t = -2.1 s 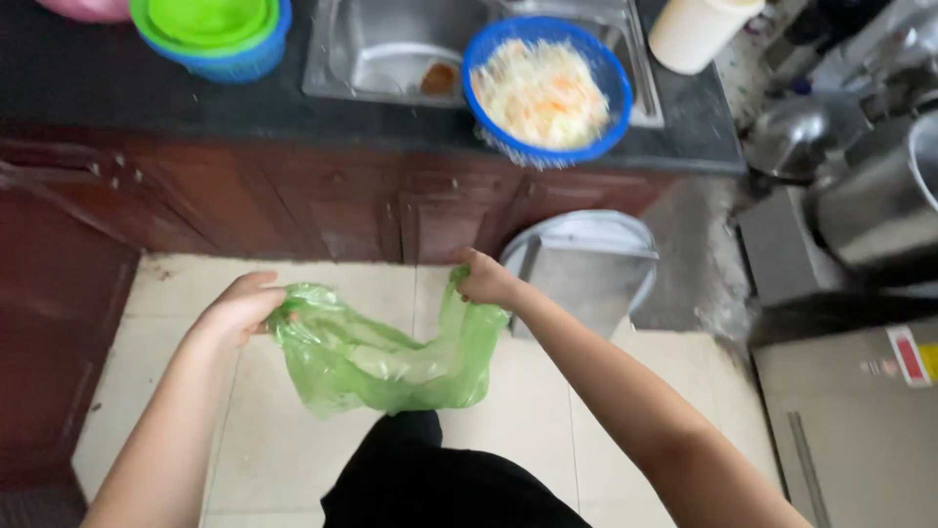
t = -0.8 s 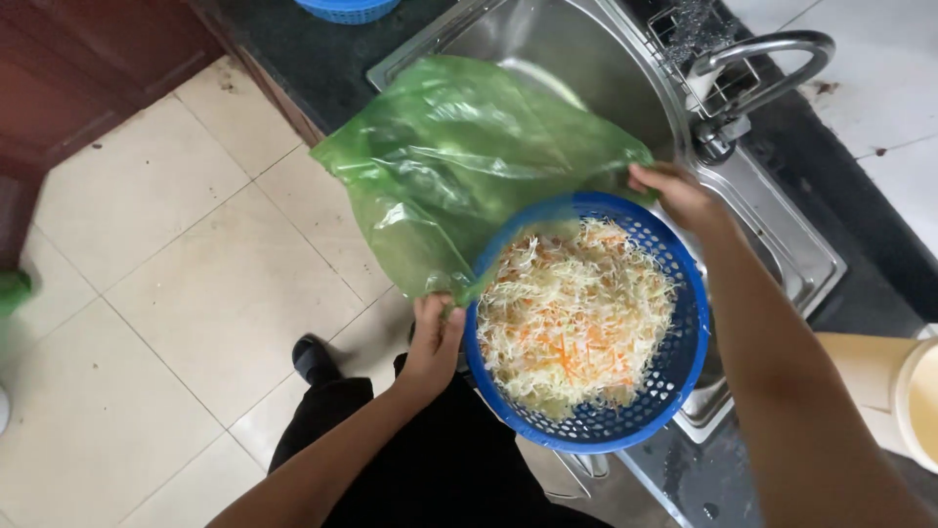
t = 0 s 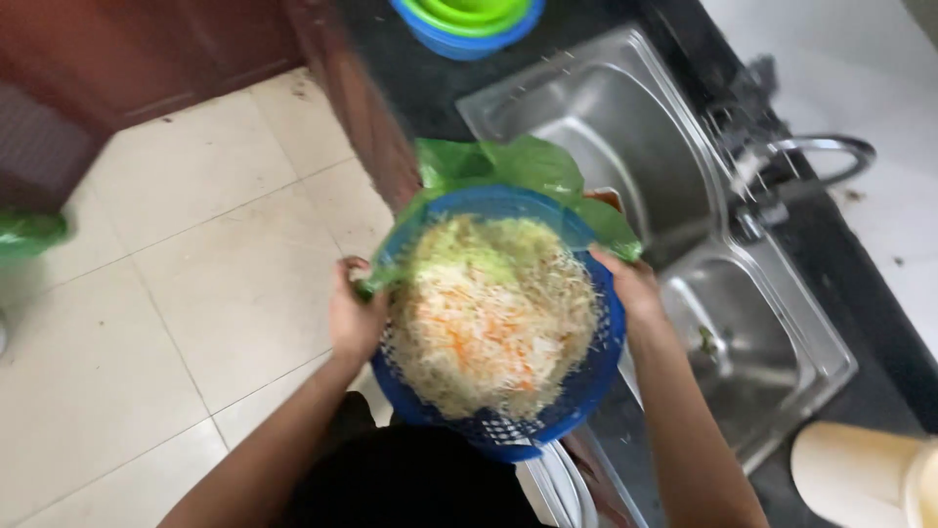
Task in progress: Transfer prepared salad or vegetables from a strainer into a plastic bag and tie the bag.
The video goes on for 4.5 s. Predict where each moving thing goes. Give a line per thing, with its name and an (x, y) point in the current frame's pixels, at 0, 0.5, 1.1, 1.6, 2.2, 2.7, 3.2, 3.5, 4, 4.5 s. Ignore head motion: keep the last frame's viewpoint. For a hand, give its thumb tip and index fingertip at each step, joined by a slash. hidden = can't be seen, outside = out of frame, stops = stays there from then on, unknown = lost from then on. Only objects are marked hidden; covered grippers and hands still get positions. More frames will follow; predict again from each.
green plastic bag: (506, 191) (137, 373) outside outside outside outside outside outside outside outside
large blue plastic strainer: (498, 323) (135, 527) outside hidden hidden hidden hidden hidden hidden hidden
shredded cabbage and carrot: (491, 315) (178, 507) outside outside outside outside outside outside outside outside
left hand: (382, 287)/(365, 274) outside outside outside unknown
right hand: (595, 258)/(597, 249) (238, 352)/(227, 333) (36, 483)/(12, 470) outside outside outside outside outside unknown

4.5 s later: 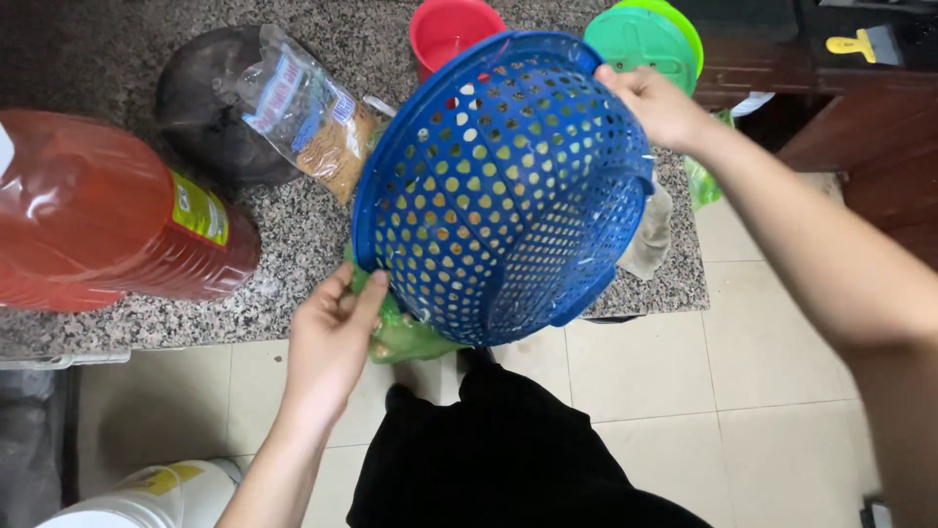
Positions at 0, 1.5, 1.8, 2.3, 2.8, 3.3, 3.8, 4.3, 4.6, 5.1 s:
green plastic bag: (403, 330) (414, 309) stops
large blue plastic strainer: (501, 191) (490, 160) (509, 160) (678, 244) outside outside outside outside outside outside
left hand: (376, 281)/(380, 263) (339, 137)/(325, 176) (345, 131)/(316, 170) (490, 194)/(451, 126) (836, 257)/(833, 189) outside outside outside outside outside
right hand: (599, 79)/(591, 112) (619, 91)/(645, 113) (670, 69)/(635, 98) (913, 294)/(900, 287) outside outside outside outside outside outside

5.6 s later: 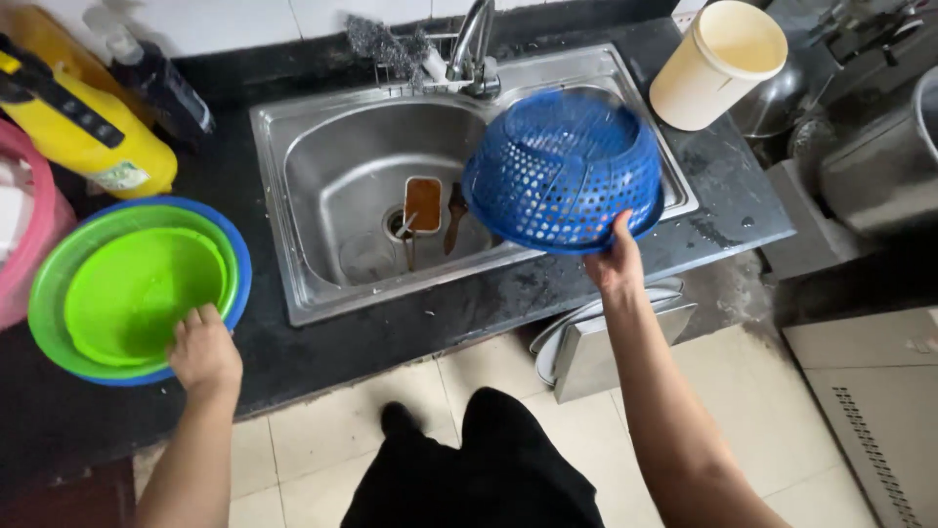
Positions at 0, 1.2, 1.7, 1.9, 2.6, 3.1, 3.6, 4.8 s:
large blue plastic strainer: (564, 172) outside outside outside outside hidden hidden hidden
stack of small green and blue baskets: (139, 290) outside outside outside outside hidden hidden hidden
left hand: (224, 329)/(207, 313) outside outside outside outside unknown
right hand: (631, 212)/(614, 206) outside outside outside outside outside unknown

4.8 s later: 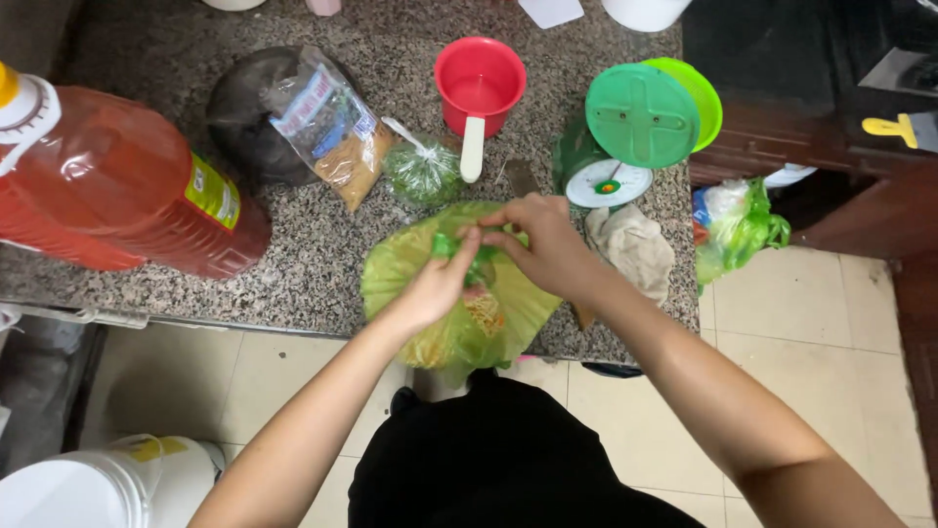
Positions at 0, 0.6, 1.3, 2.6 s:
green plastic bag: (457, 290) (463, 293) (474, 276) (458, 283)
shredded cabbage and carrot: (460, 305) (461, 301) (471, 282) (462, 290)
left hand: (472, 233)/(492, 240) (462, 258)/(471, 245) (366, 314)/(370, 323) (484, 252)/(472, 274)
right hand: (489, 242)/(487, 228) (488, 223)/(476, 232) (574, 212)/(577, 222) (480, 241)/(483, 218)

